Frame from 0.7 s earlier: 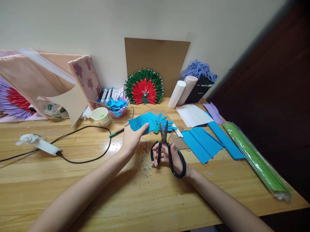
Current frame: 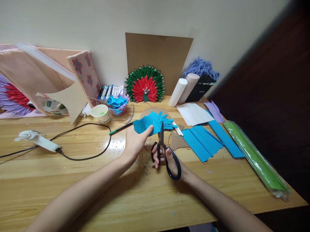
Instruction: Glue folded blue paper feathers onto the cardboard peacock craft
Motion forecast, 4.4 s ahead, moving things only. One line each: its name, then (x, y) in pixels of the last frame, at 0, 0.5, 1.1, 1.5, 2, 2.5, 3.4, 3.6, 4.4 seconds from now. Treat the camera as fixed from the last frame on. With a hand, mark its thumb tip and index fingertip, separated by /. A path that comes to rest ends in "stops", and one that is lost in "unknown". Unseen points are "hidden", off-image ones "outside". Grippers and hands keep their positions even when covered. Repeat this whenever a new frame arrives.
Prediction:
black-handled scissors: (162, 146) (162, 146) (161, 146) (162, 145) (163, 144) (164, 145) (163, 145) (163, 144) (158, 151)
small folded blue paper sheet: (146, 125) (146, 125) (143, 122) (145, 123) (145, 122) (147, 124) (146, 122) (146, 121) (149, 118)
left hand: (153, 125)/(150, 125) (153, 125)/(150, 125) (152, 123)/(149, 122) (154, 125)/(150, 123) (154, 126)/(150, 123) (155, 128)/(152, 123) (156, 127)/(152, 125) (155, 126)/(151, 125) (148, 119)/(145, 123)
right hand: (167, 149)/(154, 153) (168, 150)/(153, 154) (162, 152)/(158, 155) (167, 151)/(156, 155) (165, 151)/(158, 154) (168, 153)/(158, 155) (170, 151)/(158, 155) (166, 151)/(158, 154) (164, 161)/(156, 162)

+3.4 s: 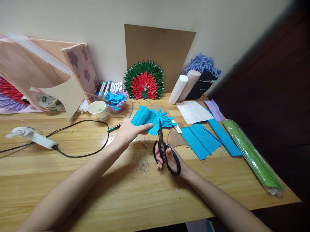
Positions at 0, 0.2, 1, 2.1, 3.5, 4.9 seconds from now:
black-handled scissors: (162, 143) (162, 143) (157, 149) (160, 146) (158, 148) (160, 144)
small folded blue paper sheet: (145, 119) (145, 119) (148, 115) (150, 119) (155, 128) (148, 134)
left hand: (155, 125)/(151, 123) (154, 124)/(150, 122) (147, 116)/(144, 121) (152, 120)/(145, 115) (153, 129)/(147, 132) (127, 133)/(121, 133)
right hand: (168, 149)/(156, 153) (164, 149)/(157, 152) (163, 159)/(154, 160) (164, 154)/(158, 156) (162, 154)/(156, 158) (162, 147)/(157, 153)

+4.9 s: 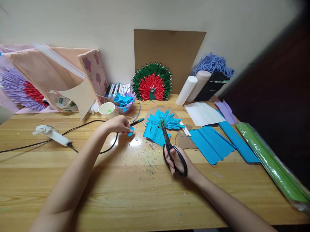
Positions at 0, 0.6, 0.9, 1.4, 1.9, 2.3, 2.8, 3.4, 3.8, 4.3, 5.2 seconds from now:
black-handled scissors: (169, 146) (176, 139) (189, 134) (185, 135) (187, 136) (187, 136) (182, 135) (168, 147) (168, 146) (168, 147) (171, 144)
small folded blue paper sheet: (156, 135) (159, 136) (160, 132) (165, 151) (164, 142) (164, 143) (155, 134) (152, 132) (153, 132) (152, 132) (151, 123)
left hand: (135, 133)/(129, 134) (156, 136)/(147, 136) (158, 135)/(157, 136) (165, 140)/(160, 141) (167, 137)/(164, 138) (166, 140)/(162, 142) (157, 128)/(148, 133) (156, 126)/(149, 132) (156, 126)/(148, 132) (156, 126)/(147, 132) (155, 128)/(155, 123)
right hand: (171, 149)/(165, 155) (178, 142)/(171, 149) (175, 137)/(181, 136) (169, 143)/(176, 141) (172, 137)/(177, 137) (172, 137)/(177, 137) (180, 133)/(173, 141) (181, 148)/(162, 158) (181, 145)/(163, 159) (181, 147)/(165, 159) (177, 147)/(169, 156)

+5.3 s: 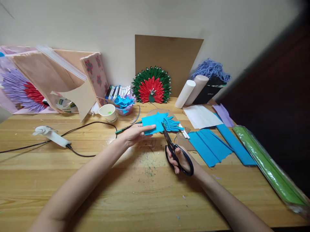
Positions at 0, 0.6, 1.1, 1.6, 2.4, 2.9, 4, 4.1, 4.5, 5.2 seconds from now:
small folded blue paper sheet: (152, 124) (152, 126) (152, 124) (154, 126) (156, 122) (157, 125) (162, 127) (162, 127) (166, 133) (166, 136)
left hand: (156, 127)/(156, 124) (162, 132)/(160, 129) (160, 129)/(157, 129) (163, 133)/(158, 133) (156, 124)/(152, 125) (155, 127)/(152, 126) (160, 130)/(156, 133) (159, 129)/(155, 133) (162, 133)/(156, 137) (160, 135)/(155, 137)
right hand: (176, 149)/(169, 157) (179, 150)/(165, 159) (171, 151)/(166, 157) (172, 150)/(165, 156) (176, 154)/(164, 160) (172, 155)/(166, 160) (171, 155)/(166, 158) (170, 155)/(166, 159) (177, 156)/(164, 161) (175, 157)/(164, 161)

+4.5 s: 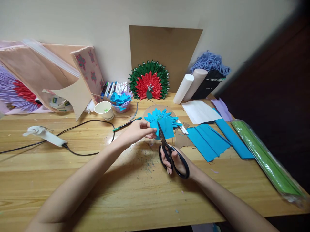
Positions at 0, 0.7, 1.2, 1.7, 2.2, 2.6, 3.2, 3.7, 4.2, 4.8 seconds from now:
black-handled scissors: (166, 146) (165, 147) (167, 145) (174, 139) (185, 132) (184, 134) (185, 135) (195, 136) (196, 132) (185, 133)
small folded blue paper sheet: (163, 130) (163, 132) (155, 140) (156, 141) (157, 135) (160, 138) (161, 140) (163, 140) (161, 134) (161, 139)
left hand: (159, 130)/(153, 134) (157, 132)/(153, 134) (136, 134)/(132, 136) (155, 137)/(146, 133) (157, 135)/(155, 131) (157, 140)/(156, 131) (162, 140)/(152, 140) (164, 142)/(156, 140) (161, 134)/(155, 128) (166, 140)/(161, 135)
right hand: (174, 152)/(162, 158) (173, 154)/(162, 158) (172, 149)/(163, 156) (180, 141)/(169, 150) (166, 140)/(177, 136) (164, 143)/(174, 140) (166, 140)/(176, 139) (171, 137)/(182, 138) (179, 129)/(184, 131) (167, 140)/(176, 138)

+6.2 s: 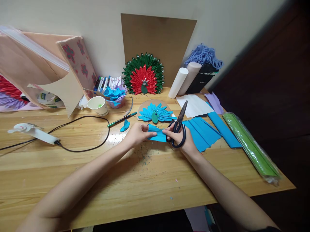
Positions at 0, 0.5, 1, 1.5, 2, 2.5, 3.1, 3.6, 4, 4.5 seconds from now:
black-handled scissors: (178, 125) (175, 125) (176, 125) (159, 137) (160, 137) (159, 140) (158, 139) (158, 139) (158, 138) (157, 141)
small folded blue paper sheet: (157, 133) (155, 131) (154, 126) (144, 114) (146, 117) (143, 118) (144, 119) (147, 124) (146, 119) (144, 119)
left hand: (158, 134)/(155, 136) (157, 130)/(154, 130) (157, 127)/(149, 133) (149, 115)/(143, 122) (151, 119)/(148, 123) (148, 120)/(142, 124) (148, 120)/(145, 125) (151, 124)/(147, 128) (148, 118)/(145, 122) (148, 115)/(144, 117)
right hand: (161, 130)/(170, 129) (161, 132)/(168, 130) (167, 126)/(167, 129) (172, 139)/(154, 148) (171, 142)/(157, 148) (163, 146)/(159, 150) (159, 146)/(158, 148) (163, 143)/(157, 150) (161, 146)/(157, 149) (164, 149)/(156, 152)

